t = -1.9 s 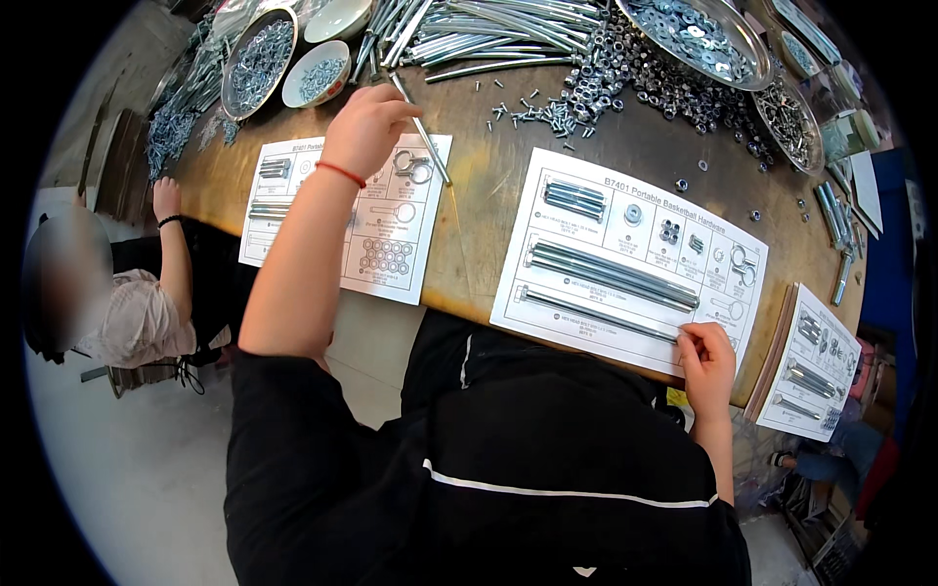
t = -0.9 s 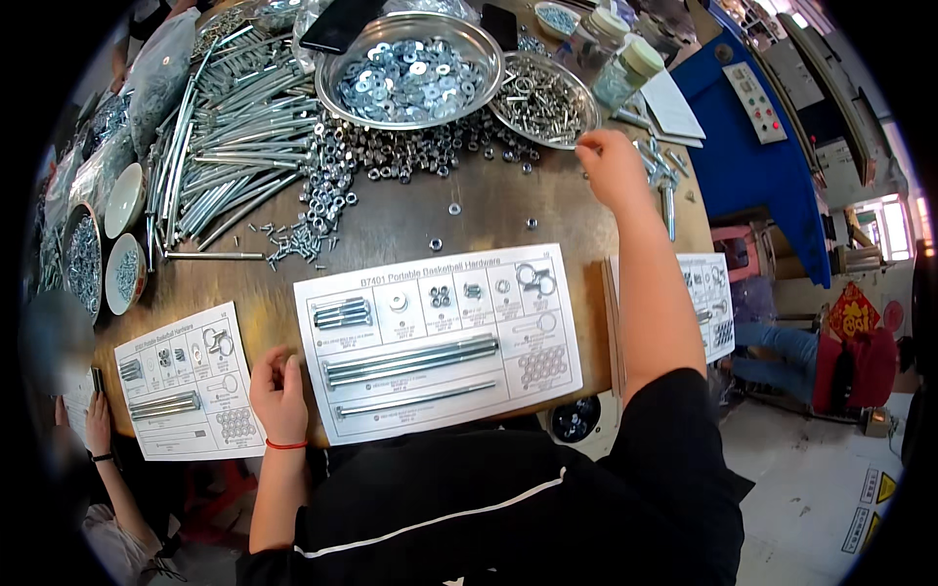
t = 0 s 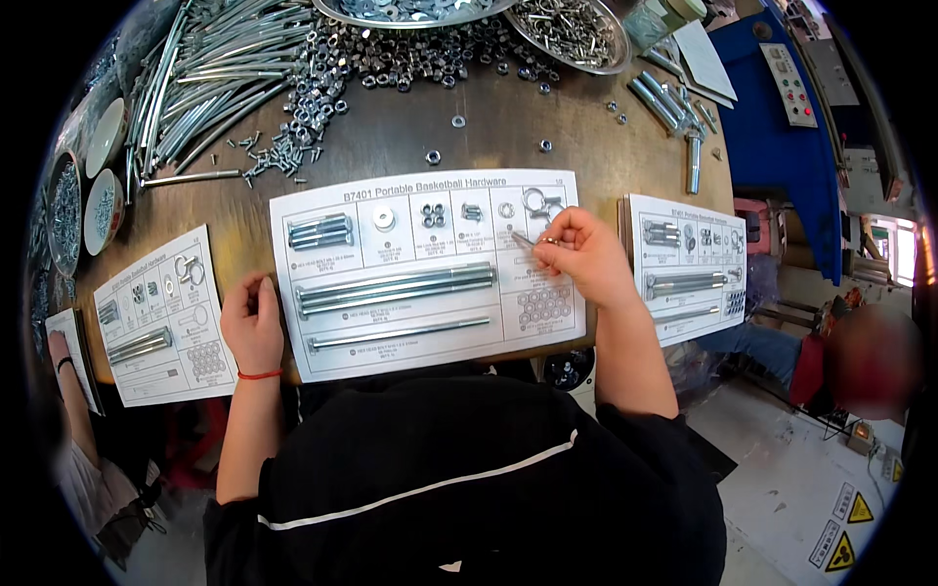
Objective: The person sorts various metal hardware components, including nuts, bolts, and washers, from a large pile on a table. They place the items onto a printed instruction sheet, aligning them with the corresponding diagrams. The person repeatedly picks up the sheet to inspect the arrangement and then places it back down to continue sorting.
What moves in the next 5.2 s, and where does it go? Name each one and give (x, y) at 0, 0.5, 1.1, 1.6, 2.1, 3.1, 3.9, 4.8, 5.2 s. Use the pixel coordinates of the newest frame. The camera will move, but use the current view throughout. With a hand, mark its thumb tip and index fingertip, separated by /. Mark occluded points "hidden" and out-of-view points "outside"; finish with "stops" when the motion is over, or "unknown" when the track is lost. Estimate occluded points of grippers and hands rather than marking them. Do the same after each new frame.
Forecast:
short metal pin: (523, 239) (529, 252) (533, 261) stops
small bunch of hex nuts: hidden hidden hidden hidden hidden (417, 99) (431, 95) (509, 264) (540, 296)
small bunch of hex nuts: hidden hidden hidden hidden hidden (446, 95) (449, 105) (558, 243) (559, 298)
left hand: (264, 283)/(263, 276) (263, 277)/(262, 269) (267, 279)/(265, 270) (267, 280)/(265, 273) (277, 246)/(272, 230) (420, 114)/(408, 100) (431, 107)/(420, 96) (501, 267)/(502, 248) (530, 315)/(530, 292)
right hand: (538, 245)/(551, 240) (544, 255)/(542, 244) (544, 265)/(540, 257) (540, 263)/(537, 254) (542, 242)/(542, 218) (449, 110)/(447, 90) (453, 115)/(445, 101) (549, 245)/(544, 227) (559, 305)/(556, 286)

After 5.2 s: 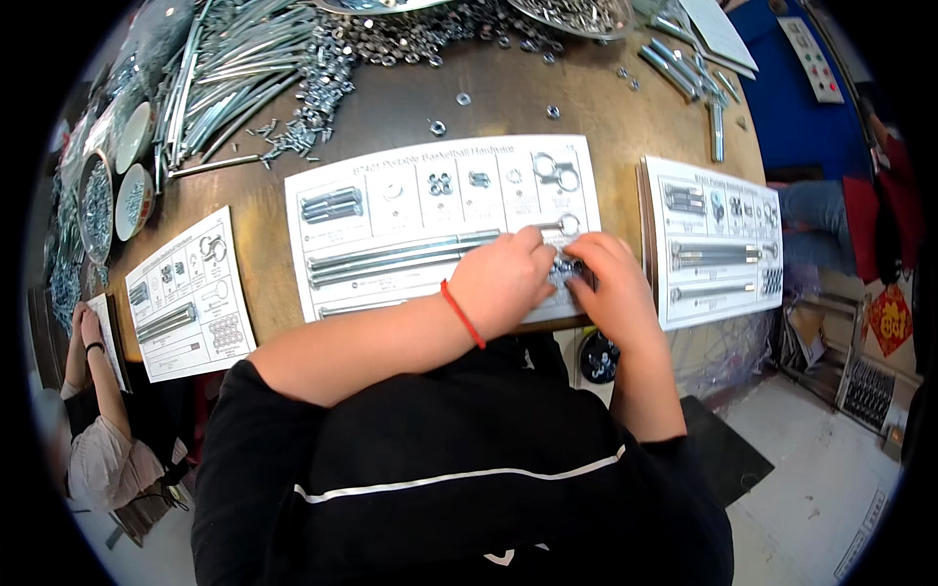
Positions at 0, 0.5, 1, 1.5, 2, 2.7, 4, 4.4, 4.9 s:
small bunch of hex nuts: hidden hidden hidden (416, 87) (433, 113) (556, 272) (549, 279) stops
small bunch of hex nuts: hidden hidden (442, 51) (459, 60) (539, 106) (579, 273) stops
small bunch of hex nuts: hidden hidden hidden hidden hidden hidden (482, 81) (489, 94) (464, 63)
left hand: (547, 287)/(546, 262) (428, 69)/(425, 57) (420, 85)/(412, 80) (413, 86)/(402, 87) (444, 131)/(438, 114) (541, 287)/(545, 253) (425, 115)/(410, 103) (436, 101)/(424, 97) (423, 107)/(416, 91)
right hand: (578, 276)/(573, 255) (455, 57)/(452, 39) (448, 55)/(441, 48) (465, 70)/(457, 60) (532, 123)/(530, 105) (575, 284)/(572, 255) (490, 99)/(489, 86) (492, 110)/(497, 98) (476, 70)/(477, 67)

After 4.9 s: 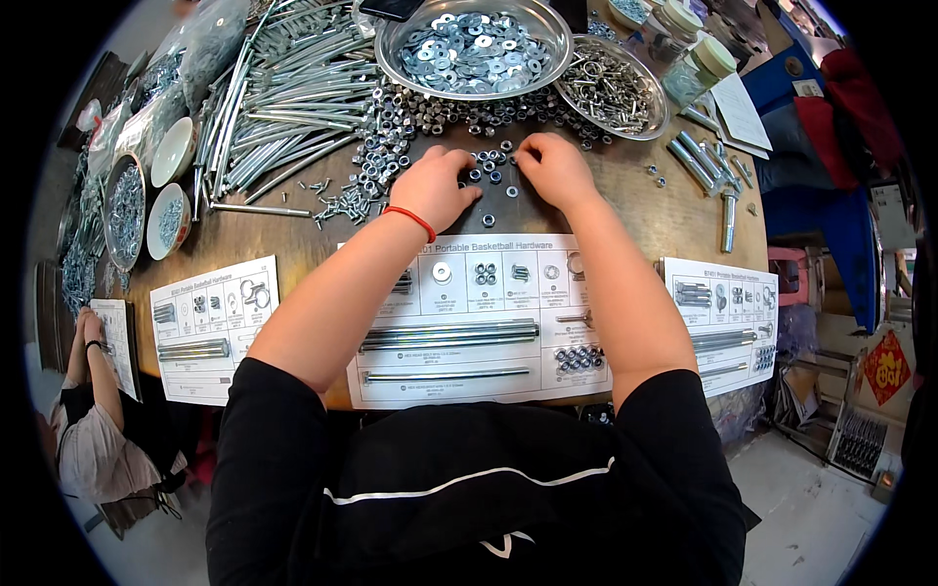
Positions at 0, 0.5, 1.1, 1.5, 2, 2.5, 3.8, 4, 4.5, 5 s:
small bunch of hex nuts: (473, 173) (477, 182) (533, 328) (566, 385) (575, 368) (571, 388) hidden hidden hidden hidden
small bunch of hex nuts: (517, 157) (494, 181) (611, 303) (594, 391) (599, 372) (597, 385) hidden hidden hidden hidden
stack of steel washers: hidden hidden hidden hidden hidden hidden (378, 238) (391, 306) (435, 389) (448, 405)
left hand: (472, 189)/(466, 171) (476, 195)/(471, 178) (527, 330)/(528, 310) (553, 392)/(556, 371) (568, 373)/(560, 332) (433, 371)/(409, 330) (339, 199)/(386, 188) (373, 248)/(412, 240) (441, 401)/(458, 380) (447, 425)/(458, 395)
right hand: (522, 157)/(523, 153) (497, 191)/(490, 174) (596, 296)/(599, 279) (588, 387)/(597, 373) (578, 368)/(602, 363) (551, 121)/(561, 98) (395, 244)/(387, 224) (404, 322)/(393, 304) (457, 404)/(445, 384) (464, 412)/(452, 388)

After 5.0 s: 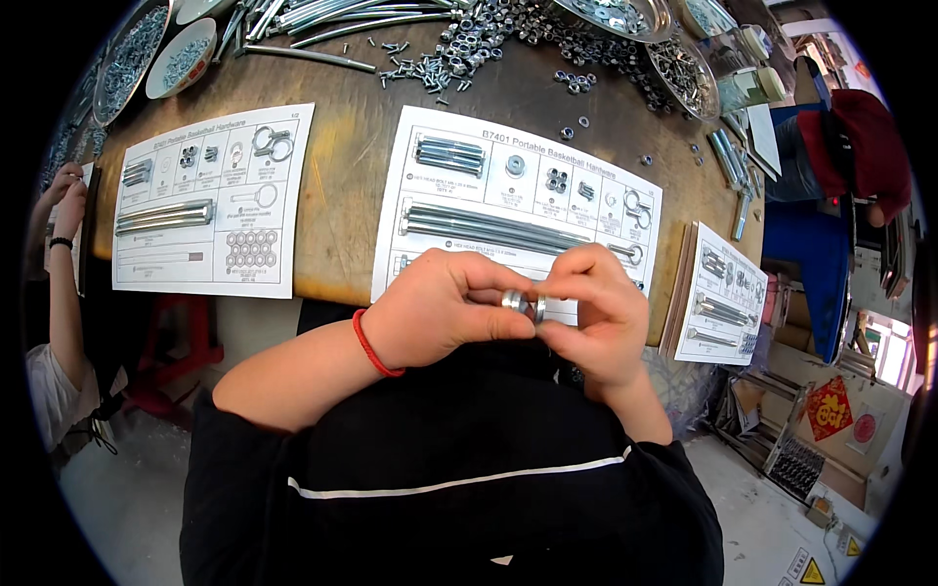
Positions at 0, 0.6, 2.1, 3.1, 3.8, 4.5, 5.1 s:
stack of steel washers: (514, 302) (450, 265) (229, 321) (215, 290) (210, 301) (218, 297) outside
few steel washers: (539, 309) (519, 179) stops
few steel washers: hidden hidden hidden (201, 292) (186, 156) (167, 170) (167, 170)
left hand: (513, 325)/(525, 293) (456, 287)/(469, 260) (240, 333)/(237, 298) (212, 310)/(225, 267) (212, 312)/(219, 276) (225, 304)/(227, 271) (339, 256)/(331, 188)
right hand: (538, 310)/(542, 274) (513, 227)/(532, 200) (185, 160)/(192, 141) (213, 296)/(177, 282) (187, 163)/(177, 165) (174, 178)/(157, 176) (592, 8)/outside

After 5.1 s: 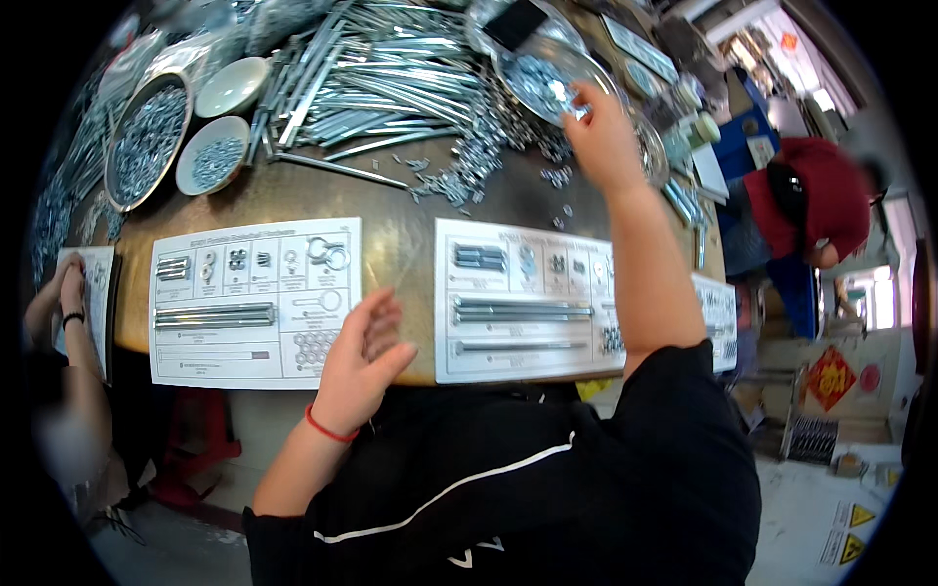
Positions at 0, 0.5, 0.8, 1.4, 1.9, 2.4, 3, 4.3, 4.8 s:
printed hardware sheet with parts: (531, 303) (520, 303) (534, 299) (669, 314) (693, 319) (695, 319) (710, 311) stops
printed hardware sheet with parts: (255, 308) (255, 308) (255, 308) (255, 308) (255, 308) (255, 308) (255, 308) (460, 315) (531, 306)
short metal pin: hidden (595, 298) (595, 298) (595, 298) (595, 298) (727, 320) hidden hidden hidden
left hand: (412, 348)/(386, 293) (445, 306)/(420, 275) (384, 274)/(401, 269) (607, 271)/(620, 274) (665, 292)/(663, 295) (662, 296)/(657, 294) (283, 308)/(256, 281) (331, 395)/(319, 372) (412, 368)/(398, 356)
right hand: (564, 120)/(569, 98) (622, 326)/(629, 305) (635, 319)/(641, 299) (734, 327)/(736, 320) (747, 326)/(747, 323) (726, 324)/(727, 317) (723, 295)/(726, 275) (559, 251)/(563, 233) (623, 237)/(628, 229)

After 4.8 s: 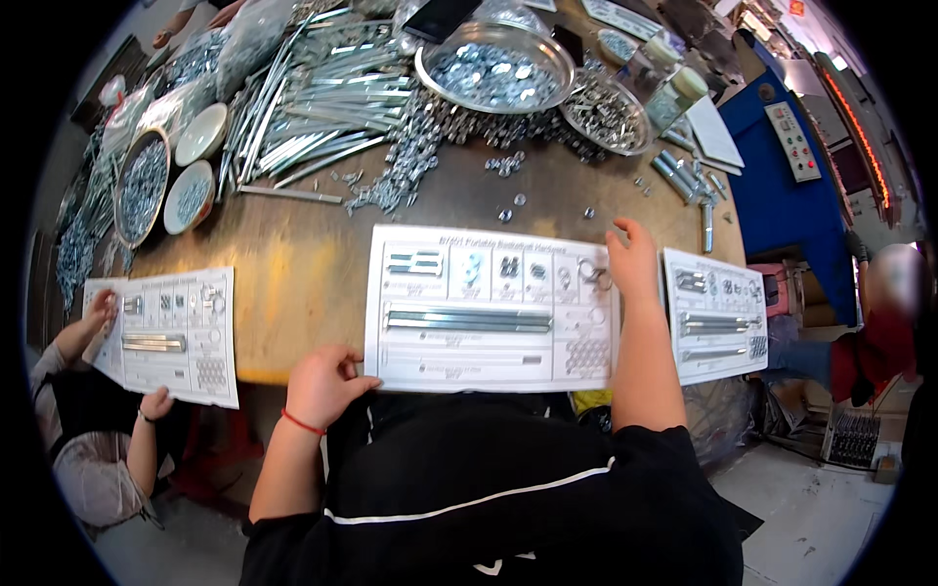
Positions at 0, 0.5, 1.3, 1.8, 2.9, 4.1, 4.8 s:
short metal pin: hidden (582, 121) (606, 283) (582, 323) (579, 315) stops
long steel bolt: hidden hidden hidden hidden (349, 153) (466, 358) (455, 369)
left hand: (367, 375)/(354, 363) (353, 335)/(348, 342) (344, 324)/(340, 328) (342, 318)/(338, 321) (344, 164)/(341, 157) (389, 363)/(386, 349) (502, 188)/(489, 162)
right hand: (609, 229)/(617, 219) (583, 133)/(585, 127) (610, 276)/(619, 269) (588, 330)/(591, 318) (595, 295)/(597, 280) (540, 364)/(542, 354) (532, 175)/(525, 157)

